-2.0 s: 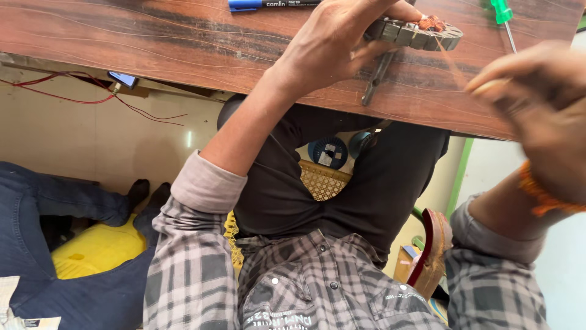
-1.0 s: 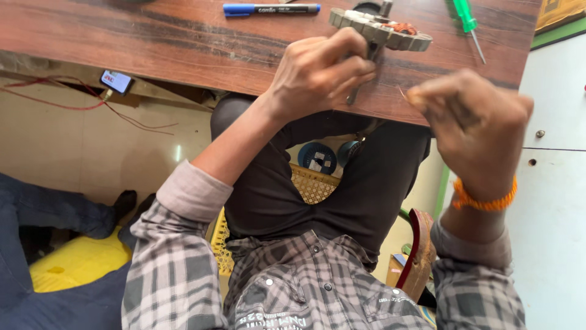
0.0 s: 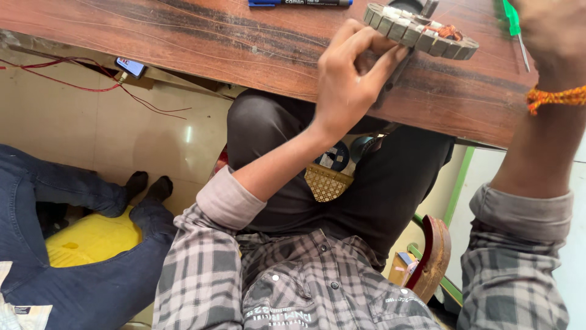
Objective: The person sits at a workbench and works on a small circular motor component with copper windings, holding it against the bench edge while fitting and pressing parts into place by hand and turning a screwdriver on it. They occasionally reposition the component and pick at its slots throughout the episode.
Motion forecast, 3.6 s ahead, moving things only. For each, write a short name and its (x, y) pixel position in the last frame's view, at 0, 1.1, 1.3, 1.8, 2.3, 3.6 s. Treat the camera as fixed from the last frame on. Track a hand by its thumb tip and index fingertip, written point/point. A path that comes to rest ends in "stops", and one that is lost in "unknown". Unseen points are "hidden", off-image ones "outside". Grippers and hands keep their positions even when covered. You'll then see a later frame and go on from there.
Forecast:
round motor stator with copper windings and shaft: (421, 32) (425, 37) (414, 30) (406, 25) (418, 29) (428, 42)
left hand: (404, 53)/(399, 47) (394, 58)/(430, 40) (382, 83)/(397, 72) (389, 76)/(390, 67) (405, 58)/(406, 53) (409, 57)/(433, 21)

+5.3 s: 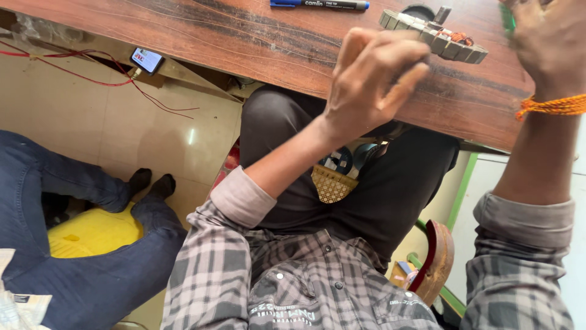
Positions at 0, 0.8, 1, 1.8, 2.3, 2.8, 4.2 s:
round motor stator with copper windings and shaft: (433, 38) (437, 42) (438, 44) (418, 35) (427, 39) (434, 41) (425, 34)
right hand: (507, 13)/(509, 13) (417, 108)/(418, 102) (400, 106)/(404, 106) (443, 45)/(449, 44) (468, 5)/(472, 16) unknown

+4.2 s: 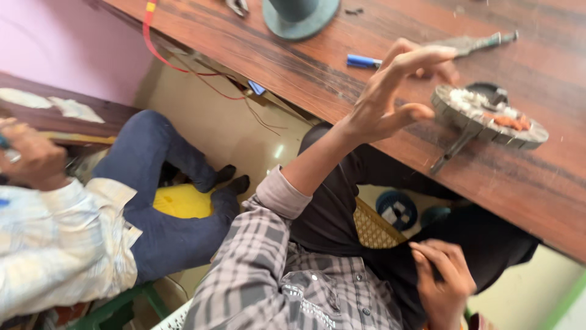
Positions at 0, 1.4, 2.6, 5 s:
left hand: (428, 126)/(449, 68) (385, 89)/(390, 101) (402, 115)/(396, 120) unknown
right hand: (412, 250)/(416, 243) (393, 257)/(395, 243) (384, 271)/(382, 250) (499, 193)/(505, 179)

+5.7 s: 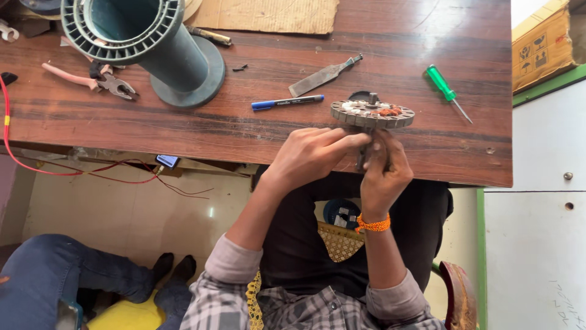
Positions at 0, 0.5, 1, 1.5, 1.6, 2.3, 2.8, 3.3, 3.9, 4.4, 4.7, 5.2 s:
thin copper wire strand: hidden (379, 145) hidden hidden hidden hidden (375, 133) (371, 139) hidden hidden hidden hidden
left hand: (344, 154)/(366, 135) (350, 139)/(373, 128) (366, 136)/(366, 130) (366, 132)/(367, 131) (365, 129)/(367, 128) (377, 128)/(391, 82) (368, 130)/(384, 85) (367, 127)/(379, 90) (360, 135)/(383, 126) (361, 144)/(362, 139) (369, 140)/(361, 136) (367, 122)/(365, 121)
right hand: (377, 142)/(379, 131) (389, 159)/(383, 147) (388, 136)/(390, 130) (379, 91)/(380, 89) (381, 85)/(383, 84) (422, 90)/(424, 83) (378, 135)/(381, 133) (374, 143)/(374, 138) (376, 148)/(372, 143) (397, 159)/(398, 151) (379, 114)/(385, 111) (397, 72)/(398, 70)

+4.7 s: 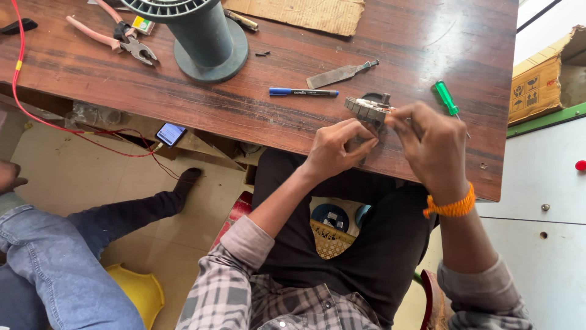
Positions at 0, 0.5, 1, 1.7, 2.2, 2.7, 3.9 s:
round motor stator with copper windings and shaft: (377, 111) (383, 113) (390, 116) (385, 117) (376, 113) (371, 109) (368, 114)
left hand: (375, 142)/(368, 137) (375, 125)/(373, 124) (375, 128)/(396, 92) (372, 127)/(384, 102) (354, 144)/(375, 140) (352, 146)/(356, 139) (346, 150)/(346, 145)
right hand: (389, 117)/(396, 115) (408, 83)/(410, 81) (437, 100)/(435, 96) (379, 153)/(378, 147) (383, 168)/(378, 159) (372, 131)/(371, 85) (364, 167)/(363, 163)

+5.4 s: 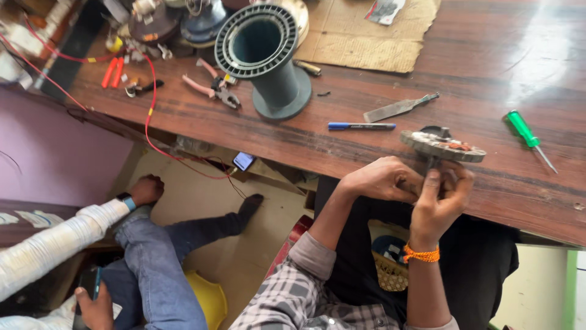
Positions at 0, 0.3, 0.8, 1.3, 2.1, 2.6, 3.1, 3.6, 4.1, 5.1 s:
thin copper wire strand: hidden hidden hidden (435, 201) (447, 134) (444, 153) (441, 173) hidden hidden (491, 143)
left hand: (414, 201)/(419, 192) (424, 200)/(423, 191) (418, 194)/(425, 182) (421, 176)/(421, 167) (429, 168)/(424, 172) (439, 167)/(433, 150) (429, 166)/(445, 142) (424, 172)/(446, 159) (422, 177)/(421, 171) (433, 165)/(444, 137)
right hand: (433, 172)/(445, 165) (449, 174)/(460, 166) (438, 180)/(436, 172) (436, 208)/(440, 203) (456, 123)/(453, 121) (502, 128)/(505, 124) (451, 188)/(447, 180) (435, 193)/(432, 186) (445, 181)/(450, 177) (501, 140)/(503, 138)

